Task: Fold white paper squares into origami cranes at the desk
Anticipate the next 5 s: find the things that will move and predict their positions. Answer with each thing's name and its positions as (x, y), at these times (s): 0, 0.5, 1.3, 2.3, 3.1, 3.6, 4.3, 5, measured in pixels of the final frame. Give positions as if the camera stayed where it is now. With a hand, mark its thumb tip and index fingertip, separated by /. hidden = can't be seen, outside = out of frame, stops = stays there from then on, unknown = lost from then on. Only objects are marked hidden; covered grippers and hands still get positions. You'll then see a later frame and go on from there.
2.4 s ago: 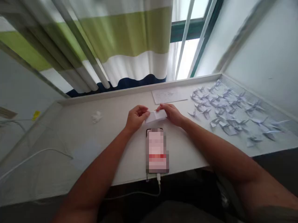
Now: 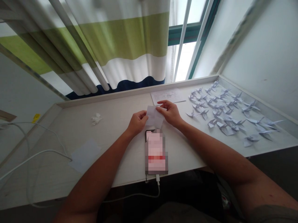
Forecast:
white origami paper square: (154, 116) (151, 112) (151, 111) (151, 114) (150, 112) (150, 110) (150, 114) (151, 112)
left hand: (150, 117)/(153, 115) (149, 111)/(143, 107) (147, 114)/(145, 108) (146, 111)/(145, 111) (145, 110)/(142, 109) (144, 110)/(141, 110) (148, 112)/(146, 110) (150, 114)/(151, 114)
right hand: (156, 108)/(157, 105) (156, 107)/(160, 106) (156, 109)/(156, 107) (155, 109)/(156, 109) (156, 108)/(157, 108) (156, 108)/(158, 107) (154, 109)/(155, 110) (152, 114)/(151, 112)

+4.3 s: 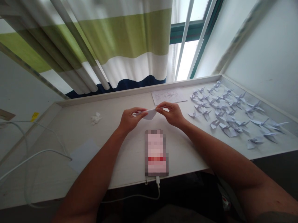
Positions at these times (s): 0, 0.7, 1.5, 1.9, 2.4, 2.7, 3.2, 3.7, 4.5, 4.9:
left hand: (148, 112)/(146, 110) (150, 115)/(151, 114) (151, 116)/(153, 115) (151, 115)/(151, 116) (146, 113)/(147, 113) (142, 109)/(140, 109) (150, 115)/(148, 115) (146, 113)/(144, 112) (148, 114)/(146, 113) (145, 112)/(143, 115)
right hand: (154, 109)/(156, 110) (153, 114)/(151, 112) (153, 115)/(151, 116) (152, 116)/(151, 117) (156, 112)/(157, 112) (165, 100)/(164, 103) (155, 112)/(155, 113) (161, 104)/(162, 106) (157, 109)/(157, 110) (159, 107)/(159, 108)

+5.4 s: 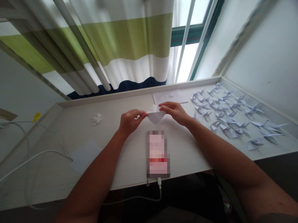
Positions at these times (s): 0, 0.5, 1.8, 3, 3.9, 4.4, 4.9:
white origami paper square: (156, 115) (155, 112) (152, 113) (154, 111) (152, 112) stops
left hand: (148, 115)/(146, 115) (152, 113)/(147, 108) (149, 110)/(148, 110) (151, 114)/(148, 109) (151, 114)/(148, 111) (149, 112)/(148, 111) (149, 112)/(147, 111)
right hand: (160, 107)/(158, 107) (159, 111)/(159, 101) (156, 116)/(156, 108) (159, 110)/(160, 104) (156, 113)/(157, 111) stops

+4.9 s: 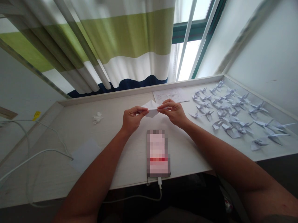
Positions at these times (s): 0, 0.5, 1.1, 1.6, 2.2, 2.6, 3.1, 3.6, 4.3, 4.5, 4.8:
white origami paper square: (152, 109) (152, 109) (153, 110) (152, 110) (152, 112) (153, 115) (153, 114) (148, 115) (153, 116) (153, 115) (153, 113)
left hand: (149, 111)/(148, 110) (148, 112)/(145, 109) (144, 111)/(144, 110) (143, 111)/(143, 110) (151, 113)/(152, 114) (152, 116)/(154, 116) (149, 113)/(150, 115) (148, 112)/(146, 113) (148, 114)/(145, 113) (146, 109)/(144, 110) (136, 101)/(141, 110)
right hand: (157, 110)/(157, 108) (157, 111)/(158, 109) (159, 109)/(161, 108) (158, 110)/(159, 108) (153, 114)/(153, 113) (152, 115)/(152, 116) (158, 111)/(159, 112) (157, 114)/(156, 111) (159, 108)/(162, 115) (161, 106)/(165, 115) (163, 104)/(166, 114)

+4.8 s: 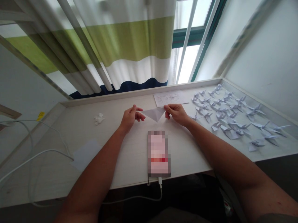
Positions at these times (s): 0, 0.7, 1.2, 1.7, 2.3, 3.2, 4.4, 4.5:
left hand: (138, 102)/(142, 111) (147, 110)/(144, 109) (146, 110)/(143, 109) (147, 112)/(144, 110) (151, 114)/(148, 107) (151, 115)/(149, 115) (154, 113)/(149, 108) (153, 113)/(149, 109)
right hand: (164, 105)/(166, 116) (162, 108)/(161, 105) (161, 110)/(163, 102) (161, 109)/(162, 103) (159, 114)/(159, 102) (159, 113)/(158, 109) (158, 112)/(158, 106) (158, 112)/(158, 107)

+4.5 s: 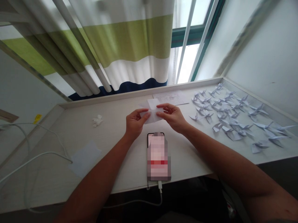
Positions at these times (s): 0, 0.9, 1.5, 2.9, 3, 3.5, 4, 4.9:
white origami paper square: (153, 111) (152, 112) (153, 113) (154, 115) (153, 115) (153, 120) (151, 119) (157, 119)
left hand: (152, 114)/(148, 110) (152, 114)/(148, 109) (152, 115)/(148, 109) (154, 115)/(152, 114) (155, 115)/(153, 115) (155, 116)/(152, 117) (154, 114)/(148, 112) (162, 122)/(156, 124)
right hand: (156, 114)/(157, 108) (157, 113)/(157, 109) (156, 115)/(155, 109) (154, 115)/(155, 116) (154, 115)/(154, 117) (153, 120)/(154, 117) (152, 118)/(153, 118) (155, 113)/(157, 117)

